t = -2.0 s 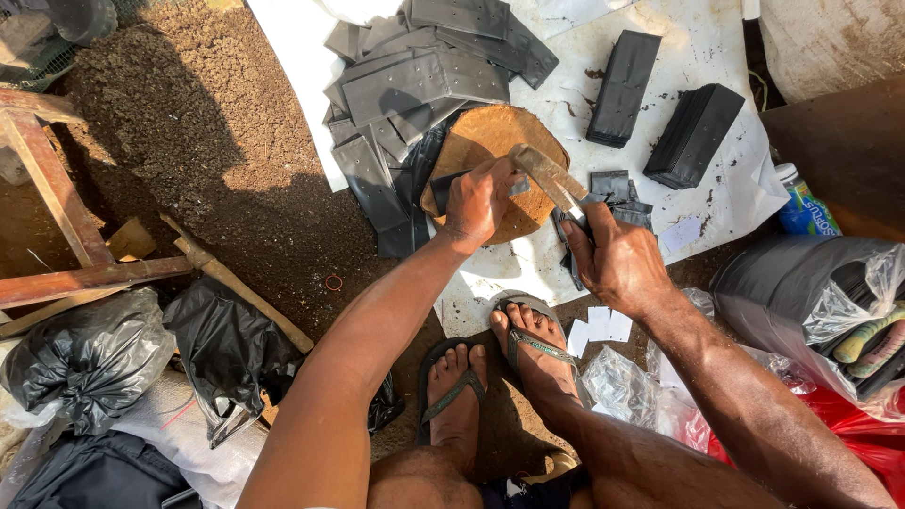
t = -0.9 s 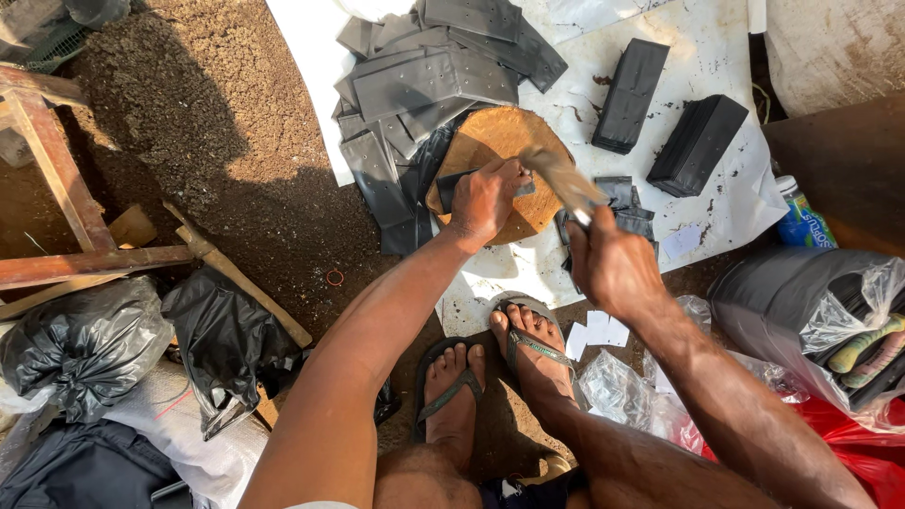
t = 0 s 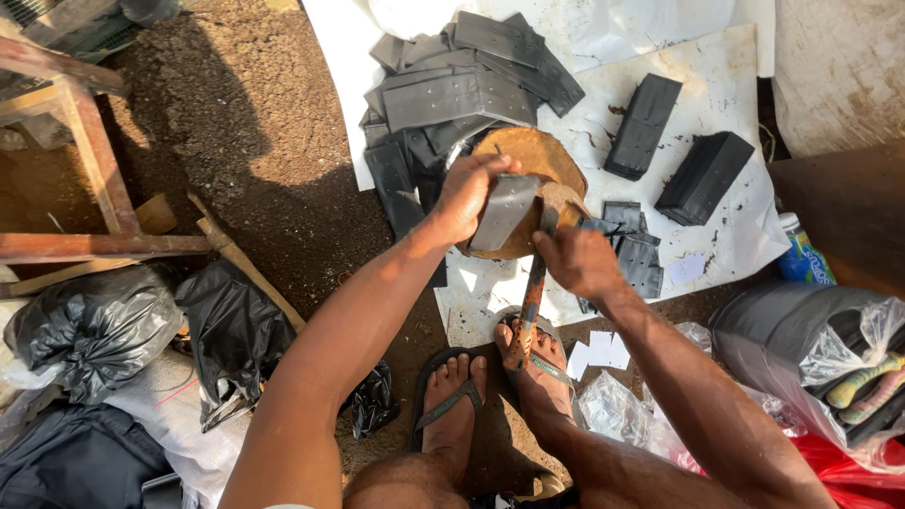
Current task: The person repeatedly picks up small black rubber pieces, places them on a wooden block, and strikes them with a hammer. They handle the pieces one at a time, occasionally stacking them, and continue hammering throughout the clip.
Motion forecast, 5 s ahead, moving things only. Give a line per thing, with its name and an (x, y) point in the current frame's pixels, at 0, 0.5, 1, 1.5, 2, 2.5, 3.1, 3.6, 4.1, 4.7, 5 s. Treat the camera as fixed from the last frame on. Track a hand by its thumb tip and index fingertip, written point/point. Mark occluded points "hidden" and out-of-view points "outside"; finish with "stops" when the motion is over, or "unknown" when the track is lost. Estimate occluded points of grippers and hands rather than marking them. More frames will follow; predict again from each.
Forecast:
claw hammer with orange handle: (537, 271) (525, 273) (529, 272) (555, 269) (548, 280) (499, 304) stops
small metal nail punch: (498, 153) hidden hidden hidden hidden hidden hidden hidden hidden (492, 158) (538, 168)
flat black rectangular piece: (503, 212) (487, 248) (451, 117) stops
flat black rectangular piece: hidden hidden hidden (642, 275) (647, 277) (638, 283) (584, 201) (541, 193) (528, 191) (526, 186) (542, 184)
left hand: (506, 163)/(514, 168) (465, 174)/(472, 184) (420, 192)/(427, 194) (565, 259)/(529, 251) (554, 280)/(538, 259) (509, 313)/(512, 289) (530, 208)/(513, 208) (499, 204)/(498, 192) (493, 196)/(484, 184) (497, 176)/(498, 155) (544, 171)/(548, 162)
right hand: (535, 242)/(553, 248) (499, 226)/(507, 219) (501, 89)/(526, 79) (650, 252)/(684, 241) (626, 264)/(689, 242) (641, 263)/(654, 251) (616, 193)/(621, 177) (578, 199)/(574, 189) (567, 187)/(576, 175) (571, 229)/(559, 191) (570, 236)/(560, 193)

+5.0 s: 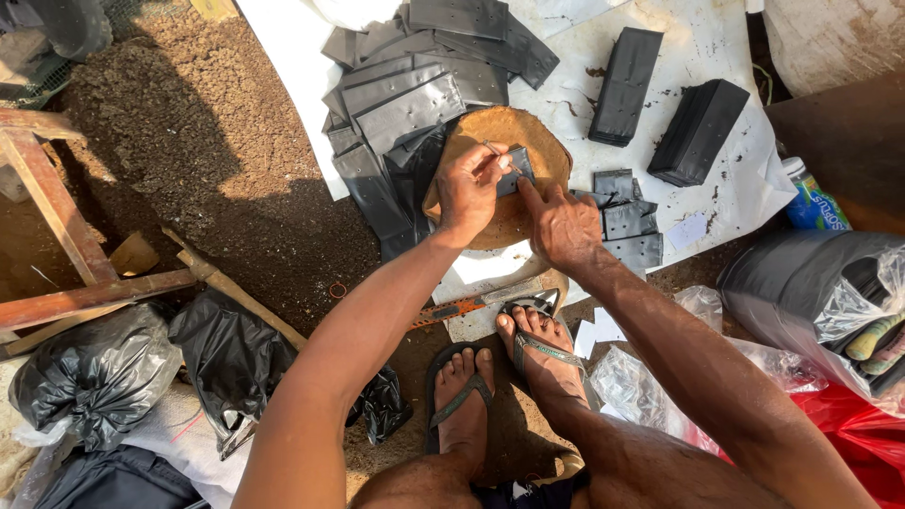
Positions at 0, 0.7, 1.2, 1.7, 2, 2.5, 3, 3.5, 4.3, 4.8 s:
claw hammer with orange handle: (484, 298) (484, 298) (484, 296) (503, 324) (586, 329) (623, 258) (607, 257) (598, 244) (607, 212) (573, 222)
flat black rectangular piece: (506, 173) (504, 176) (482, 180) (483, 180) (482, 178) (479, 179) (476, 176) (477, 182) stops
left hand: (505, 159)/(508, 150) (511, 160)/(511, 153) (515, 165)/(516, 157) (511, 162)/(510, 160) (509, 163)/(509, 160) (505, 166)/(513, 153) (488, 175)/(501, 162) (499, 167)/(507, 158) (497, 172)/(507, 164) (487, 179)/(509, 164)
right hand: (542, 221)/(526, 179) (536, 223)/(524, 179) (478, 310)/(482, 288) (491, 302)/(502, 314) (552, 315)/(555, 311) (620, 288)/(608, 247) (582, 274)/(581, 250) (569, 239)/(573, 232) (581, 206)/(592, 192) (558, 222)/(567, 229)

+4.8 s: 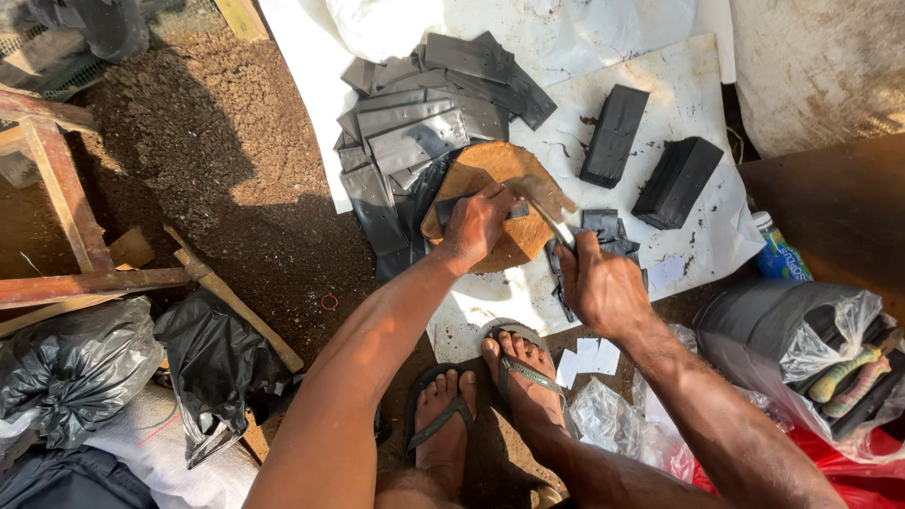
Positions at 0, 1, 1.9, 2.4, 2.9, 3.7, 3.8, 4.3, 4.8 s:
claw hammer with orange handle: (577, 250) (547, 330) (530, 318) stops
flat black rectangular piece: (481, 209) (468, 202) (497, 262) (528, 228) (402, 106) stops
flat black rectangular piece: hidden hidden hidden hidden hidden (604, 294) (602, 295) (519, 200) (519, 194)
left hand: (497, 203)/(520, 191) (454, 154)/(465, 159) (517, 216)/(516, 238) (435, 199)/(440, 216) (456, 224)/(459, 220) (540, 249)/(531, 245) (536, 249)/(527, 242) (495, 224)/(488, 180) (484, 204)/(478, 187)
right hand: (566, 249)/(573, 255) (516, 309)/(530, 323) (506, 268)/(514, 261) (538, 229)/(543, 226) (577, 164)/(580, 156) (637, 303)/(623, 280) (633, 302)/(623, 287) (553, 201)/(540, 191) (561, 202)/(560, 181)

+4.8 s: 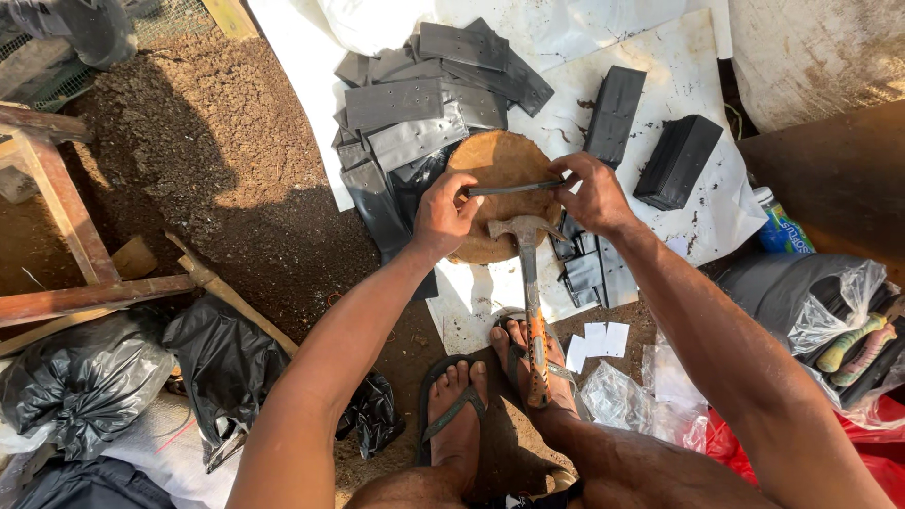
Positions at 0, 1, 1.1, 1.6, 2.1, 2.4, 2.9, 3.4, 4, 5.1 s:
claw hammer with orange handle: (533, 308) (534, 313) (534, 312) (530, 313) (533, 313) (533, 313) (533, 312) (533, 313) (595, 235) (598, 228)
small metal nail punch: hidden (495, 160) (502, 170) (504, 169) (504, 170) (504, 173) (503, 174) (517, 177) (517, 174) (506, 174)
flat black rectangular piece: (515, 188) (499, 184) (499, 184) (501, 183) (500, 184) (500, 184) (499, 184) (473, 190) stops
left hand: (481, 199)/(474, 182) (494, 162)/(494, 157) (500, 161)/(500, 156) (503, 163)/(502, 156) (503, 166)/(503, 164) (504, 168)/(506, 167) (504, 168)/(506, 167) (513, 178)/(519, 169) (501, 186)/(516, 171) (498, 188)/(509, 178)
right hand: (557, 194)/(555, 173) (510, 294)/(529, 312) (511, 300)/(530, 311) (512, 304)/(533, 309) (512, 305)/(533, 310) (512, 304)/(532, 310) (511, 305)/(531, 311) (520, 295)/(517, 299) (581, 224)/(589, 234) (579, 218)/(592, 219)

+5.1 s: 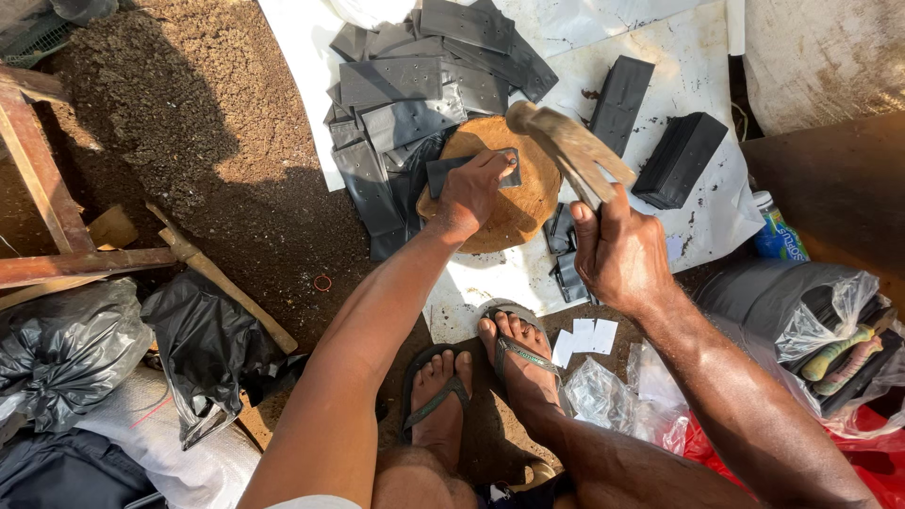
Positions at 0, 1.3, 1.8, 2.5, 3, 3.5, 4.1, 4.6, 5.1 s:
claw hammer with orange handle: (600, 219) (524, 303) (524, 303) (524, 303) (524, 303) (524, 303) (524, 303) (524, 303) (532, 301)
small metal nail punch: (509, 158) (493, 155) (465, 174) (433, 195) (493, 194) (488, 204) (441, 192) (403, 182) (494, 152)
flat black rectangular piece: (472, 173) (495, 218) (501, 237) (395, 90) stops
flat black rectangular piece: hidden hidden hidden hidden (611, 258) (626, 269) (537, 192) (486, 173) (486, 173)
left hand: (499, 172)/(512, 163) (489, 155)/(498, 180) (487, 186)/(489, 203) (448, 203)/(453, 210) (506, 202)/(507, 208) (504, 211)/(500, 209) (498, 210)/(471, 194) (417, 179)/(410, 178) (496, 149)/(500, 138)
right hand: (582, 208)/(595, 209) (517, 229)/(521, 190) (510, 256)/(510, 250) (552, 115)/(553, 118) (600, 263)/(639, 219) (617, 252)/(637, 221) (585, 178)/(590, 162) (561, 190)/(572, 192) (508, 280)/(515, 289)

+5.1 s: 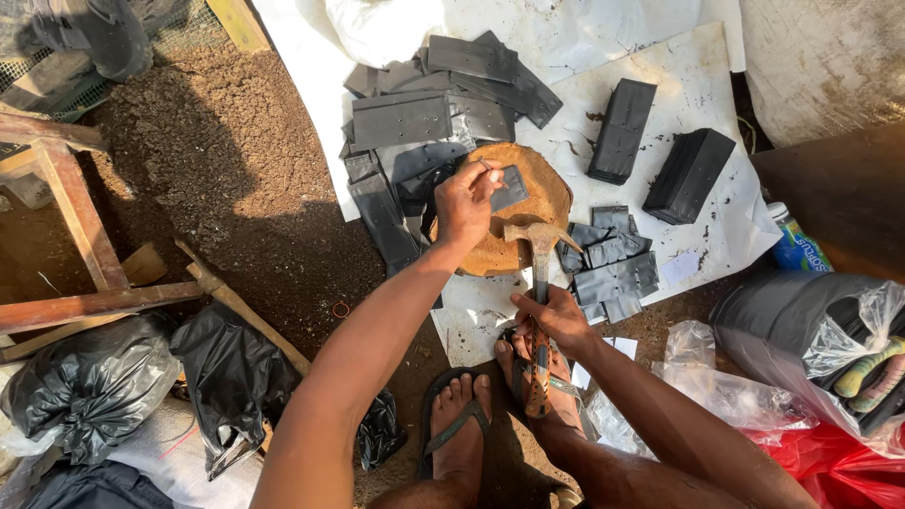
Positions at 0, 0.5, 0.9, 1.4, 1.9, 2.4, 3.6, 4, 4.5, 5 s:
claw hammer with orange handle: (540, 318) (537, 316) (539, 315) (539, 314) (540, 315) (593, 240) (595, 231) (582, 238) (544, 323) (527, 326)
small metal nail punch: (495, 175) (502, 173) (502, 174) (498, 172) (508, 170) (510, 173) hidden hidden hidden (496, 202)
flat black rectangular piece: (499, 191) (503, 186) (504, 186) (503, 186) (480, 197) (477, 198) (472, 201) (468, 198) (473, 198) (478, 263)
left hand: (496, 172)/(500, 162) (502, 167)/(504, 162) (503, 169)/(502, 164) (499, 167)/(499, 165) (512, 178)/(508, 168) (510, 180)/(510, 172) (504, 189)/(507, 178) (490, 183)/(500, 175) (457, 146)/(471, 152) (500, 209)/(505, 227)
right hand: (515, 298)/(522, 307) (515, 304)/(522, 310) (516, 304)/(523, 310) (517, 305)/(523, 310) (524, 302)/(523, 302) (579, 225)/(578, 241) (578, 225)/(589, 219) (569, 229)/(578, 239) (526, 293)/(531, 311) (492, 256)/(497, 239)

